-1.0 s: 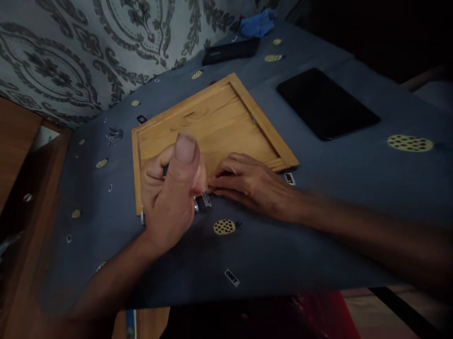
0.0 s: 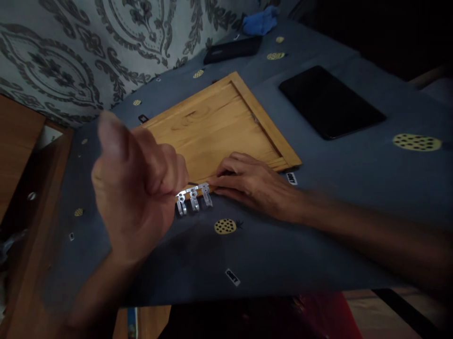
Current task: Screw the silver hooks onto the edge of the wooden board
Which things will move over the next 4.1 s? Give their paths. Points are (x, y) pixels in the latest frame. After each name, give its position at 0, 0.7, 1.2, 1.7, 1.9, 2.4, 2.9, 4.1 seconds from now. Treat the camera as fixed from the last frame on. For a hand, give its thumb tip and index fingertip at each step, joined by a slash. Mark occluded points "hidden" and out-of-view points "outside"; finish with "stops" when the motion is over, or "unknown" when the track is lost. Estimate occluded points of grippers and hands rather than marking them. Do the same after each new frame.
yellow and black screwdriver: (191, 184) (165, 166) (178, 171) (204, 132) (208, 130) (196, 137) stops
right hand: (213, 191)/(209, 190) (213, 191)/(209, 186) (193, 188)/(192, 186) (180, 146)/(191, 157) (189, 142)/(190, 141) (190, 120)/(199, 140) (284, 65)/(280, 106) (256, 102)/(254, 98)

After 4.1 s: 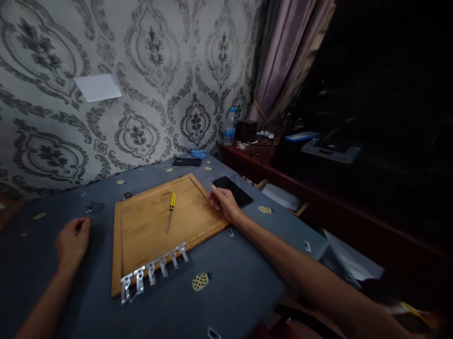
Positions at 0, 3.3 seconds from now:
left hand: (90, 217)/(90, 215) (84, 225)/(80, 217)
right hand: (204, 191)/(203, 188) (194, 209)/(201, 216)

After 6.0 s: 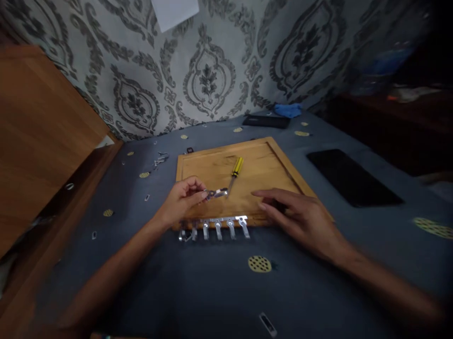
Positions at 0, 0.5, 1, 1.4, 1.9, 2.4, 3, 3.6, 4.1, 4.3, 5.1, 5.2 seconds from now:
silver metal hook: (218, 193) (234, 215) (236, 209) (246, 204) (261, 221) (258, 224) stops
left hand: (212, 194)/(205, 194) (231, 209)/(227, 206) (237, 215)/(230, 202) (255, 223)/(246, 196) (269, 241)/(263, 212) (268, 242)/(255, 219) (267, 240)/(256, 222) (264, 244)/(251, 223) (262, 240)/(248, 225) (261, 241)/(248, 225) (259, 240)/(251, 224) (260, 240)/(253, 223)
right hand: (259, 202)/(250, 197) (247, 223)/(236, 216) (245, 221)/(239, 220) (250, 222)/(243, 220) (265, 238)/(262, 246) (267, 226)/(267, 241) (270, 231)/(257, 225) (268, 233)/(253, 229) (265, 234)/(254, 228) (265, 234)/(254, 229) (271, 226)/(260, 222) (271, 228)/(260, 224)

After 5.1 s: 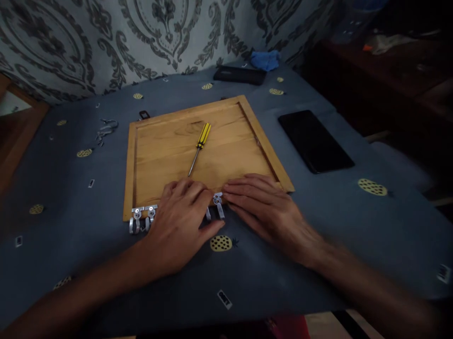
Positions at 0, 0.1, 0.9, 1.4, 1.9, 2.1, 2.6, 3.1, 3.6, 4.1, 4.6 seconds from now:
right hand: (232, 204)/(221, 200) (232, 206)/(221, 201) (234, 210)/(221, 203) (238, 211)/(218, 207) (235, 214)/(218, 211) (237, 212)/(221, 212) (226, 211)/(219, 210) (223, 214)/(214, 209) (223, 218)/(209, 209) (226, 215)/(217, 209) (237, 209)/(222, 202)

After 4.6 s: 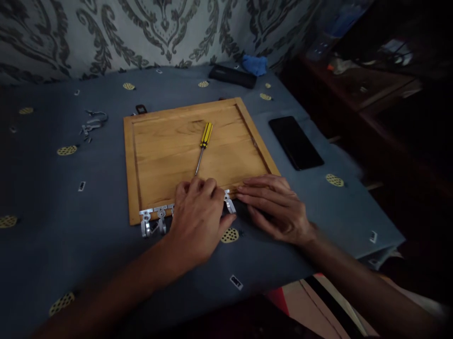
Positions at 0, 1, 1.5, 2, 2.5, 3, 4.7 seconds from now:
left hand: (232, 213)/(221, 200) (232, 213)/(224, 200) (232, 213)/(224, 199) (171, 154)/(167, 147) (135, 127)/(130, 127) (128, 138)/(128, 130) (82, 137)/(73, 129)
right hand: (246, 205)/(235, 200) (244, 214)/(232, 206) (239, 213)/(230, 211) (239, 211)/(229, 209) (236, 211)/(230, 210) (234, 214)/(229, 210) (238, 206)/(223, 205)

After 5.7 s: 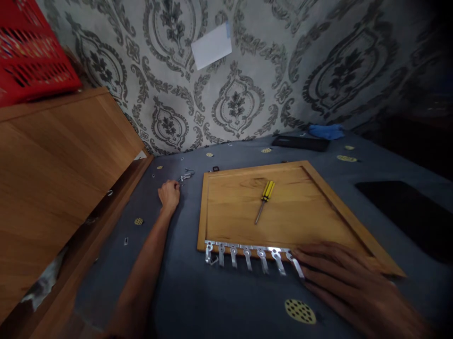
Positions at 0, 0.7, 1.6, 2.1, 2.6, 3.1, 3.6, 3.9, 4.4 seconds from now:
left hand: (181, 185)/(176, 181) (211, 187)/(211, 187) (290, 247)/(288, 253) (296, 249)/(295, 254) (305, 285)/(286, 257) (306, 285)/(289, 258) (304, 284)/(288, 260) (306, 287)/(287, 260) (309, 288)/(293, 258)
right hand: (312, 284)/(286, 266) (308, 282)/(292, 271) (310, 282)/(297, 275) (312, 283)/(297, 275) (310, 282)/(298, 278) (312, 281)/(294, 270) (318, 268)/(301, 261) (302, 257)/(292, 254) (318, 255)/(306, 251)

